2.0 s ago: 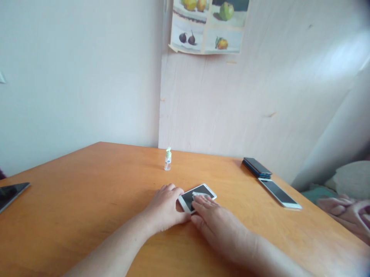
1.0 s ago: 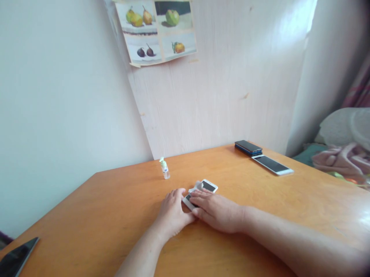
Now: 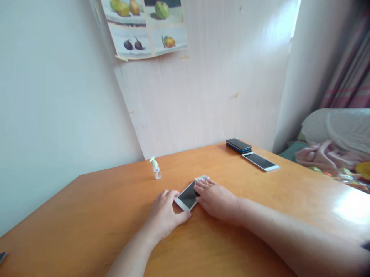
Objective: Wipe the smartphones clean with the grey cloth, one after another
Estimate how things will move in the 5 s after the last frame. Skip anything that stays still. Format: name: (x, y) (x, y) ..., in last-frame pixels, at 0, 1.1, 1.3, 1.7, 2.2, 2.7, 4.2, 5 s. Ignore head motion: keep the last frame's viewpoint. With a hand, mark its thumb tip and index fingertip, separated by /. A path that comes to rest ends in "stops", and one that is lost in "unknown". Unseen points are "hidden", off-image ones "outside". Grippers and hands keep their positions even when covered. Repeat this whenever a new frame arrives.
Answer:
grey cloth: (201, 180) (193, 188) (196, 186) (182, 197) (177, 198) (181, 197) (201, 179) (197, 176)
left hand: (188, 213)/(181, 197) (187, 213)/(182, 197) (188, 213)/(182, 197) (187, 212)/(183, 198) (185, 211)/(178, 192) (188, 211)/(183, 200) (182, 196)/(182, 205) (184, 197)/(182, 206)
right hand: (197, 200)/(193, 192) (197, 188)/(192, 189) (201, 186)/(198, 188) (189, 215)/(183, 206) (186, 217)/(175, 206) (190, 216)/(184, 209) (201, 180)/(197, 179) (199, 178)/(194, 177)

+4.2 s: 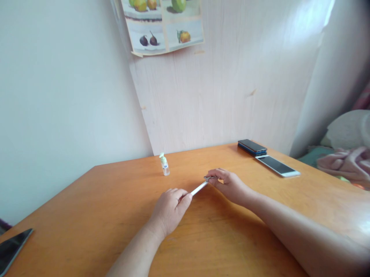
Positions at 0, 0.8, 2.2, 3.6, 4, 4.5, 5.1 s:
grey cloth: (211, 179) (207, 176) (207, 180) (215, 177) (224, 171) (215, 178) (212, 184)
left hand: (191, 194)/(190, 204) (193, 196)/(190, 205) (196, 198)/(194, 206) (196, 197)/(194, 205) (194, 194)/(192, 204) (192, 196)/(193, 193) (200, 213)/(192, 191)
right hand: (210, 180)/(206, 179) (208, 177)/(203, 176) (204, 183)/(204, 191) (205, 182)/(202, 186) (214, 172)/(212, 176) (214, 176)/(212, 177) (217, 182)/(215, 182)

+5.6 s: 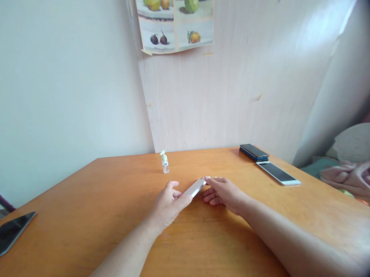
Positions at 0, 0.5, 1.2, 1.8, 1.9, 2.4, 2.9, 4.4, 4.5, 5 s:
white smartphone: (194, 189) (190, 190) (190, 191) (191, 189) (191, 190) (178, 183) (186, 189) (188, 191) (189, 189) (190, 184)
left hand: (192, 195)/(180, 183) (186, 185)/(184, 174) (190, 189)/(191, 185) (188, 187)/(189, 183) (188, 186)/(189, 182) (166, 174)/(164, 170) (185, 188)/(179, 170) (184, 184)/(184, 184) (186, 185)/(185, 185) (185, 187)/(183, 178)
right hand: (205, 178)/(204, 187) (197, 190)/(195, 191) (199, 188)/(195, 193) (197, 187)/(196, 189) (197, 186)/(195, 187) (194, 193)/(194, 196) (200, 186)/(199, 190) (199, 188)/(196, 193) (198, 188)/(195, 191) (199, 189)/(197, 188)

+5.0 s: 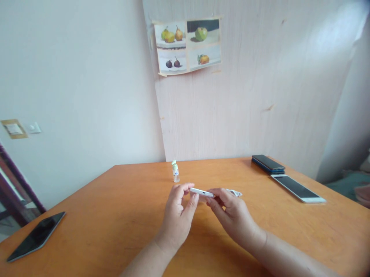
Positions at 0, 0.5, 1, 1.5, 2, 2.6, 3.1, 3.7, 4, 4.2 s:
white smartphone: (201, 194) (200, 199) (201, 201) (204, 203) (209, 206) stops
grey cloth: (234, 193) (234, 193) (234, 193) (226, 190) (220, 195) (202, 205) (200, 203) (201, 197) (190, 211) (212, 192)
left hand: (196, 197)/(194, 188) (208, 209)/(194, 192) (201, 217)/(194, 202) (202, 222)/(197, 205) (208, 229)/(196, 208) (207, 225)/(197, 209) (206, 225)/(197, 205) (208, 225)/(196, 197) (206, 223)/(197, 199) (208, 226)/(197, 200)
right hand: (210, 200)/(208, 199) (211, 212)/(202, 208) (232, 185)/(227, 184) (228, 188)/(228, 190) (225, 195)/(223, 196) (213, 218)/(207, 206) (210, 214)/(205, 205) (210, 210)/(206, 198) (203, 223)/(195, 209) (216, 203)/(214, 194)

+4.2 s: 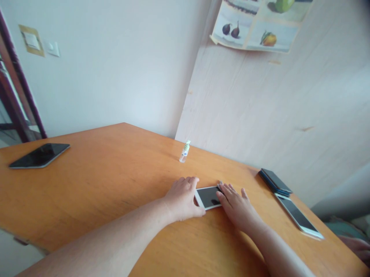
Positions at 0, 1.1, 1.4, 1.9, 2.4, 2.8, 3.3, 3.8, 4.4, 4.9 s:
grey cloth: (221, 185) (224, 197) (207, 199) (201, 198) (198, 197) (198, 195) (203, 187) (206, 187) (198, 193) (210, 196)
left hand: (203, 212)/(199, 185) (205, 215)/(199, 195) (205, 211)/(199, 196) (204, 209)/(199, 190) (203, 208)/(200, 184) (203, 208)/(200, 180) (202, 209)/(199, 182) (203, 209)/(200, 182) (202, 208)/(199, 183) (205, 210)/(199, 189)
right hand: (217, 196)/(215, 186) (220, 207)/(217, 201) (212, 215)/(203, 205) (210, 214)/(201, 204) (205, 213)/(195, 197) (201, 210)/(195, 191) (204, 209)/(201, 190) (206, 208)/(203, 189) (202, 220)/(199, 195) (205, 223)/(206, 205)

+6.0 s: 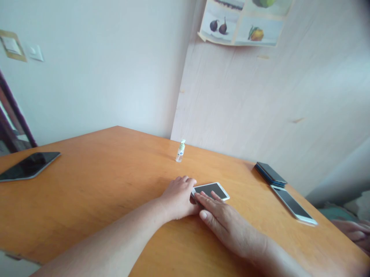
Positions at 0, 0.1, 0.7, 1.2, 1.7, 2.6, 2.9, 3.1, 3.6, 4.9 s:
grey cloth: (195, 194) (205, 186) (213, 183) (200, 201) (214, 198) (223, 190) (201, 199) (208, 193) (201, 186) (212, 193)
left hand: (201, 206)/(196, 189) (202, 209)/(196, 189) (202, 212)/(197, 186) (202, 208)/(197, 181) (203, 212)/(197, 184) (203, 212)/(198, 186) (202, 208)/(197, 186) (203, 210)/(197, 186) (200, 206)/(198, 180) (200, 208)/(198, 191)
right hand: (204, 214)/(196, 194) (209, 202)/(205, 186) (212, 194)/(210, 182) (208, 214)/(197, 196) (220, 192)/(215, 186) (226, 190)/(223, 190) (206, 209)/(199, 195) (210, 201)/(204, 191) (202, 197)/(195, 188) (213, 204)/(206, 199)

